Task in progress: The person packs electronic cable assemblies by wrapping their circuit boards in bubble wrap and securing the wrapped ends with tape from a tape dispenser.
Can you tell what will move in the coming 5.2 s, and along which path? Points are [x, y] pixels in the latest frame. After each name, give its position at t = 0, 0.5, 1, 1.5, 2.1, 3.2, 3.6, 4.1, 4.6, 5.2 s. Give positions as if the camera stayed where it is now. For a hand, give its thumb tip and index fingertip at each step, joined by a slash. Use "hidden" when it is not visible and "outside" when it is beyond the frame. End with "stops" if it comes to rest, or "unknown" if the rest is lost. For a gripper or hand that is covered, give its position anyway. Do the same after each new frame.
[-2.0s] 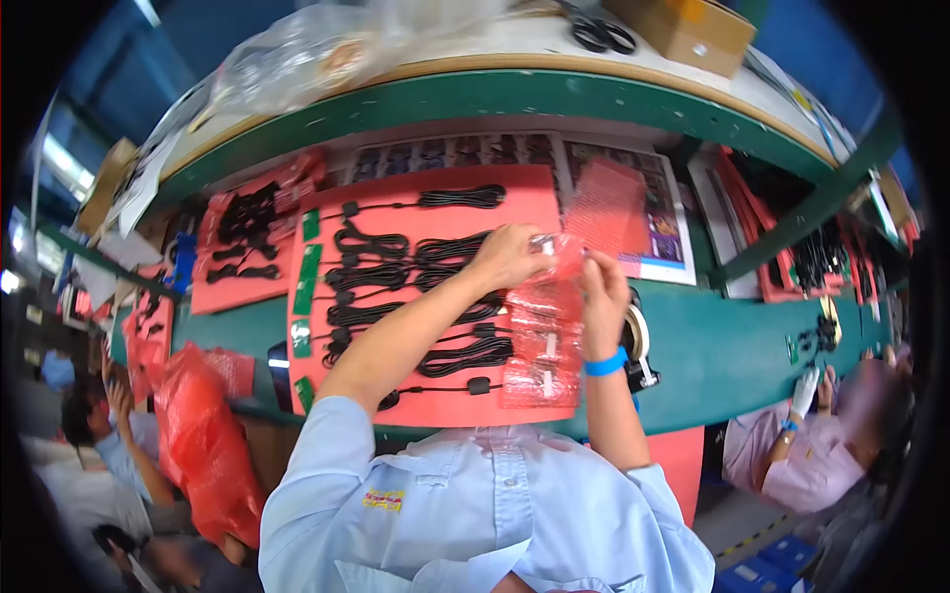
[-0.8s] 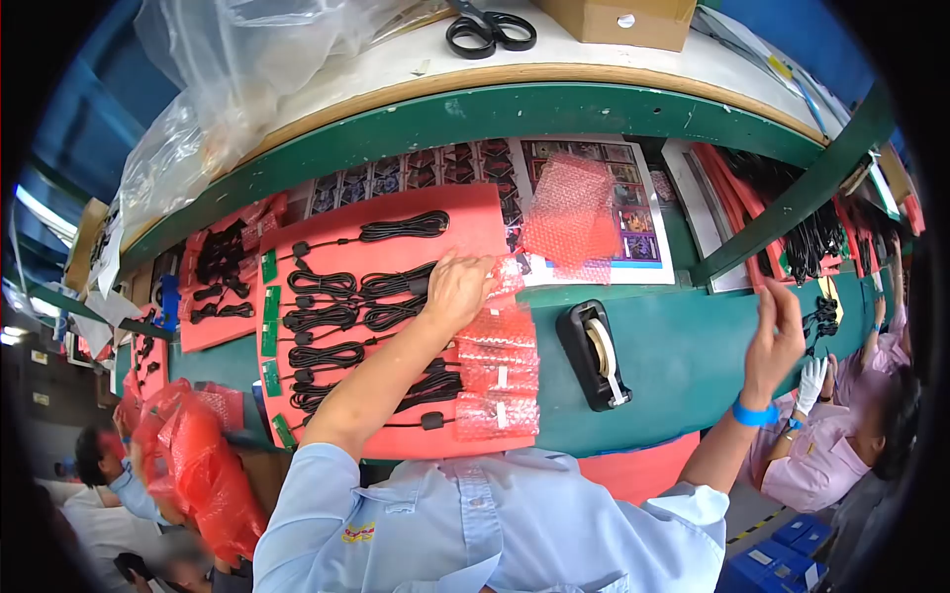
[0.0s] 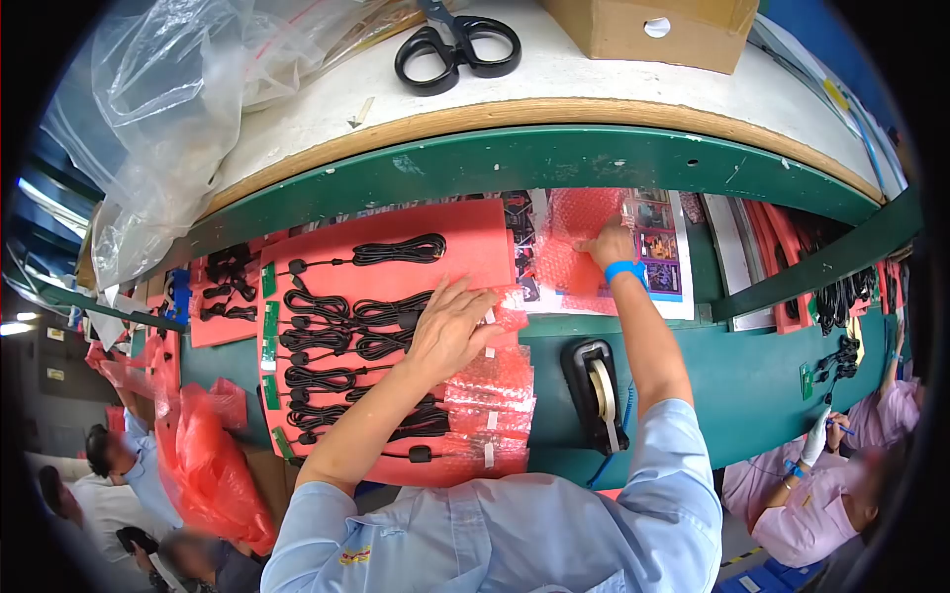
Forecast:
green circuit board with black cable: [282, 442] [282, 442] [281, 442] [283, 438] [250, 467] [242, 428] [245, 432] [249, 448] [246, 450] [258, 460]
pink bubble wrap sheet: [579, 237] [596, 245] [659, 412] [249, 473] [213, 413] [214, 438] [211, 436] [223, 467] [225, 476] [234, 486]
left hand: [495, 332]/[491, 296] [304, 363]/[299, 347] [273, 445]/[271, 442] [284, 446]/[275, 446] [242, 469]/[234, 465] [219, 431]/[223, 408] [217, 438]/[223, 418] [238, 454]/[230, 423] [215, 446]/[226, 418] [245, 472]/[247, 431]
right hand: [579, 246]/[617, 219] [637, 242]/[648, 236] [709, 397]/[714, 371] [298, 435]/[290, 415] [239, 391]/[237, 381] [257, 438]/[242, 411] [265, 438]/[248, 409] [242, 444]/[227, 402] [263, 468]/[227, 438] [273, 463]/[234, 445]

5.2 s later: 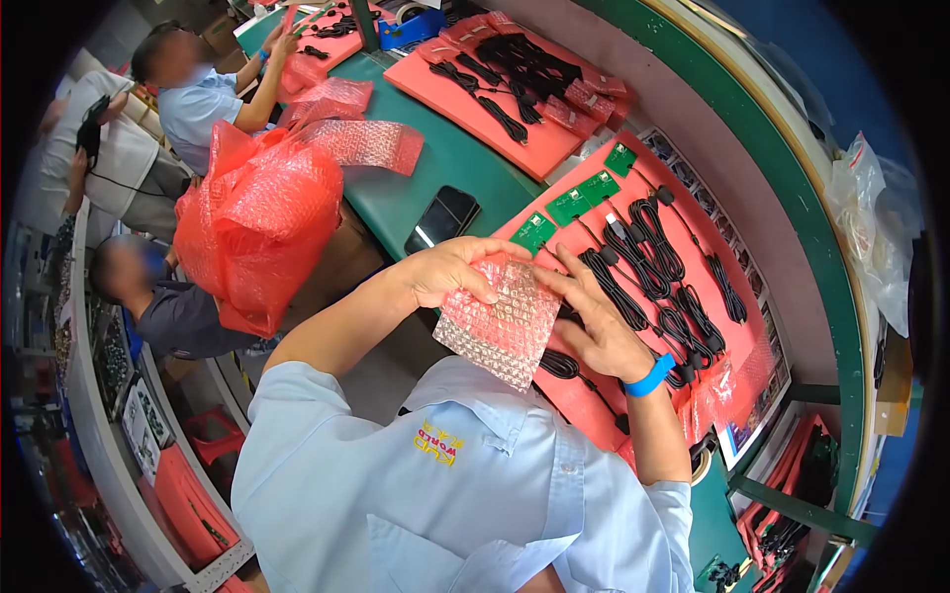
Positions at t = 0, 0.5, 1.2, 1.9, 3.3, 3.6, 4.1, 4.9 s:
black-handled scissors: hidden hidden hidden [880, 361] hidden [438, 57] [372, 83] hidden
green circuit board with black cable: [512, 301] [506, 303] [511, 289] [566, 293] [532, 278] [518, 275] [495, 284] [498, 277]
pink bubble wrap sheet: [499, 319] [503, 321] [506, 293] [566, 293] [532, 278] [518, 275] [495, 284] [498, 277]
left hand: [494, 302]/[531, 260] [497, 308]/[529, 259] [500, 317]/[534, 265] [558, 341]/[565, 251] [517, 285]/[521, 248] [508, 279]/[514, 244] [491, 290]/[504, 254] [491, 288]/[500, 257]
right hand: [561, 334]/[541, 272] [565, 327]/[530, 268] [521, 333]/[529, 321] [578, 300]/[593, 305] [858, 506]/[870, 462] [411, 33]/[425, 20] [364, 87]/[360, 79] [433, 117]/[413, 82]

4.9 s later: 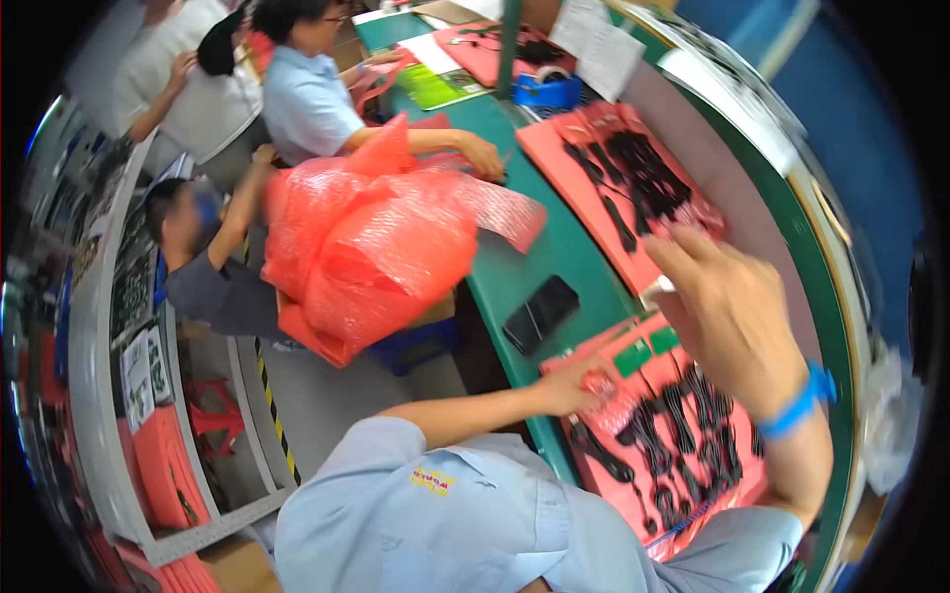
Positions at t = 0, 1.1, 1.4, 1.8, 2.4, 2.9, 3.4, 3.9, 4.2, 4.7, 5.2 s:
green circuit board with black cable: [607, 397] [612, 415] [615, 419] [628, 417] [636, 401] [642, 388] [653, 404] [632, 419] [619, 413] [627, 414] [619, 433]
pink bubble wrap sheet: [607, 397] [619, 422] [618, 422] [633, 421] [640, 406] [646, 393] [655, 407] [629, 416] [616, 410] [624, 412] [615, 431]
small strip of white tape: hidden hidden hidden hidden hidden [650, 590] [667, 583] [652, 445] [623, 422] [634, 426] [620, 428]
left hand: [598, 405]/[613, 380] [614, 431]/[625, 393] [614, 432]/[621, 400] [635, 425]/[640, 393] unknown
right hand: [673, 299]/[668, 256] [740, 505]/[745, 517] [732, 502]/[742, 511] [699, 585]/[693, 590] [661, 590]/[666, 586] outside [668, 588]/[673, 584] [659, 447]/[663, 443] [630, 421]/[635, 416] [632, 429]/[646, 418] [672, 437]/[671, 433]

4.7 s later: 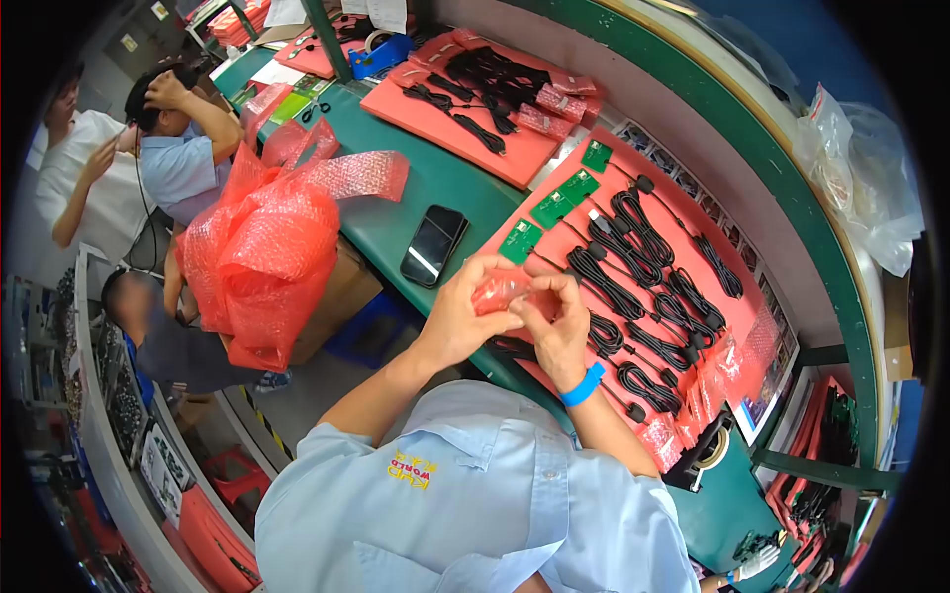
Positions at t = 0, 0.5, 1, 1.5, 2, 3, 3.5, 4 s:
green circuit board with black cable: [506, 292] [510, 316] [504, 303] [504, 303] [504, 303] [504, 303] [504, 303] hidden
green circuit board with black cable: [520, 242] [520, 242] [520, 242] [538, 235] [537, 249] [566, 285] [567, 281] [548, 282]
pink bubble wrap sheet: [506, 292] [510, 317] [504, 303] [504, 303] [504, 303] [504, 303] [504, 303] hidden
pink bubble wrap sheet: [753, 355] [753, 355] [753, 355] [753, 355] [755, 351] [760, 281] [588, 257] [574, 279]
small strip of white tape: [518, 301] [507, 310] [493, 291] [493, 291] [493, 291] hidden hidden hidden
left hand: [518, 317]/[510, 270] [510, 316]/[504, 289] [501, 260]/[493, 235] [548, 235]/[554, 229] [546, 245]/[547, 236] [554, 290]/[557, 275] [565, 293]/[575, 275] [538, 228]/[568, 233]
right hand: [520, 306]/[529, 288] [573, 297]/[571, 293] [551, 251]/[553, 247] [742, 337]/[745, 331] [748, 364]/[764, 380] [742, 292]/[745, 270] [593, 298]/[579, 257] [595, 309]/[592, 242]

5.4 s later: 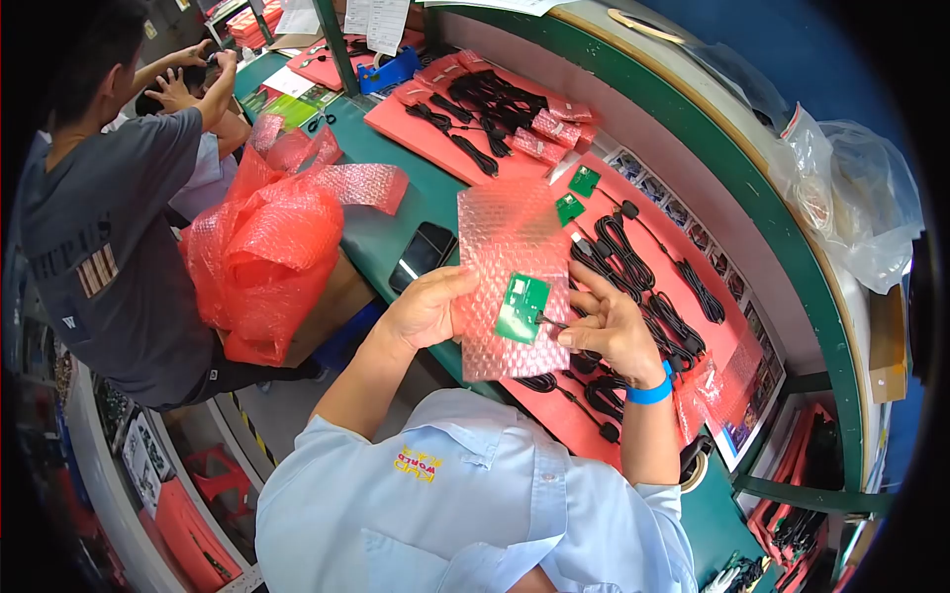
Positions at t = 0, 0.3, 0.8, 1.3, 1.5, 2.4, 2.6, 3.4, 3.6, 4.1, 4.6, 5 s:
green circuit board with black cable: [521, 308] [516, 317] [514, 311] [512, 312] [507, 303] [479, 297] [481, 298] [483, 307] [484, 304] [487, 312] [489, 309] [507, 297]
pink bubble wrap sheet: [514, 279] [507, 321] [508, 300] [502, 339] [497, 326] [464, 320] [463, 315] [473, 313] [474, 311] [474, 320] [477, 315] [501, 302]
left hand: [480, 286]/[510, 274] [481, 322]/[512, 284] [485, 323]/[517, 271] [486, 312]/[507, 274] [473, 283]/[499, 256] [477, 319]/[490, 274] [474, 324]/[484, 277] [478, 336]/[501, 292] [477, 338]/[505, 293] [485, 356]/[508, 296] [495, 326]/[503, 288] [497, 302]/[503, 272]
right hand: [566, 338]/[573, 266] [559, 332]/[577, 269] [556, 338]/[560, 271] [552, 331]/[529, 296] [558, 331]/[530, 304] [497, 361]/[477, 328] [495, 352]/[473, 328] [496, 332]/[489, 325] [494, 330]/[493, 323] [501, 322]/[504, 315] [514, 315]/[520, 307] [729, 401]/[730, 398]

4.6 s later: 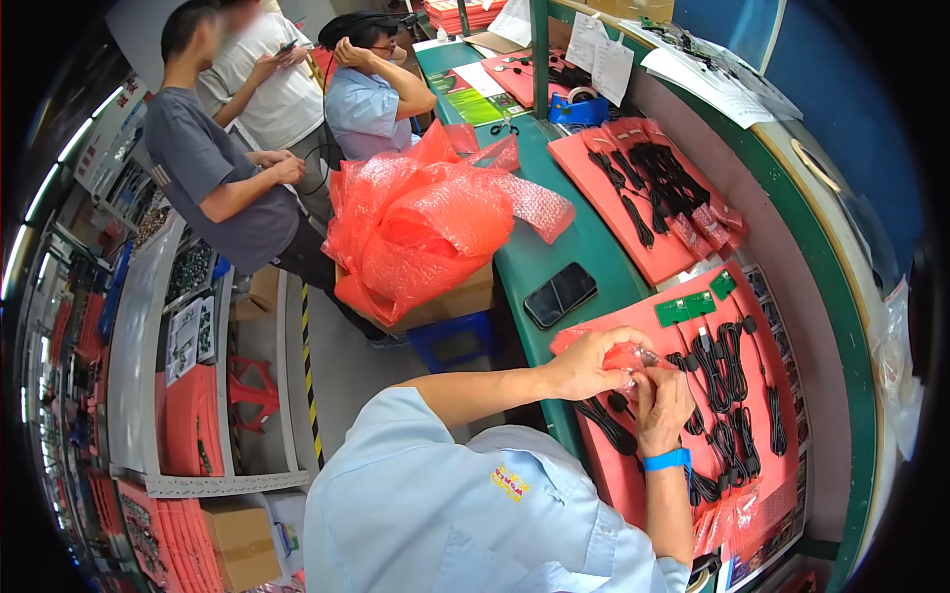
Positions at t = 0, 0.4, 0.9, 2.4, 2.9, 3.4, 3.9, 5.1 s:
green circuit board with black cable: [629, 360] [644, 357] [654, 353] [644, 351] [646, 359] [631, 357] [627, 350] [628, 340]
pink bubble wrap sheet: [626, 360] [644, 357] [654, 353] [644, 351] [646, 359] [631, 357] [627, 350] [628, 340]
small strip of white tape: hidden hidden hidden outside [683, 558] [648, 364] [645, 345] hidden
left hand: [629, 376]/[649, 348] [635, 357]/[649, 335] [644, 350]/[660, 328] [642, 348]/[655, 320] [643, 356]/[653, 333] [632, 355]/[644, 336] [632, 352]/[643, 328] [630, 353]/[634, 338]
right hand: [645, 374]/[653, 370] [772, 509]/[774, 507] outside outside [683, 561]/[683, 561] [648, 368]/[655, 363] [644, 348]/[653, 346] [643, 351]/[643, 351]

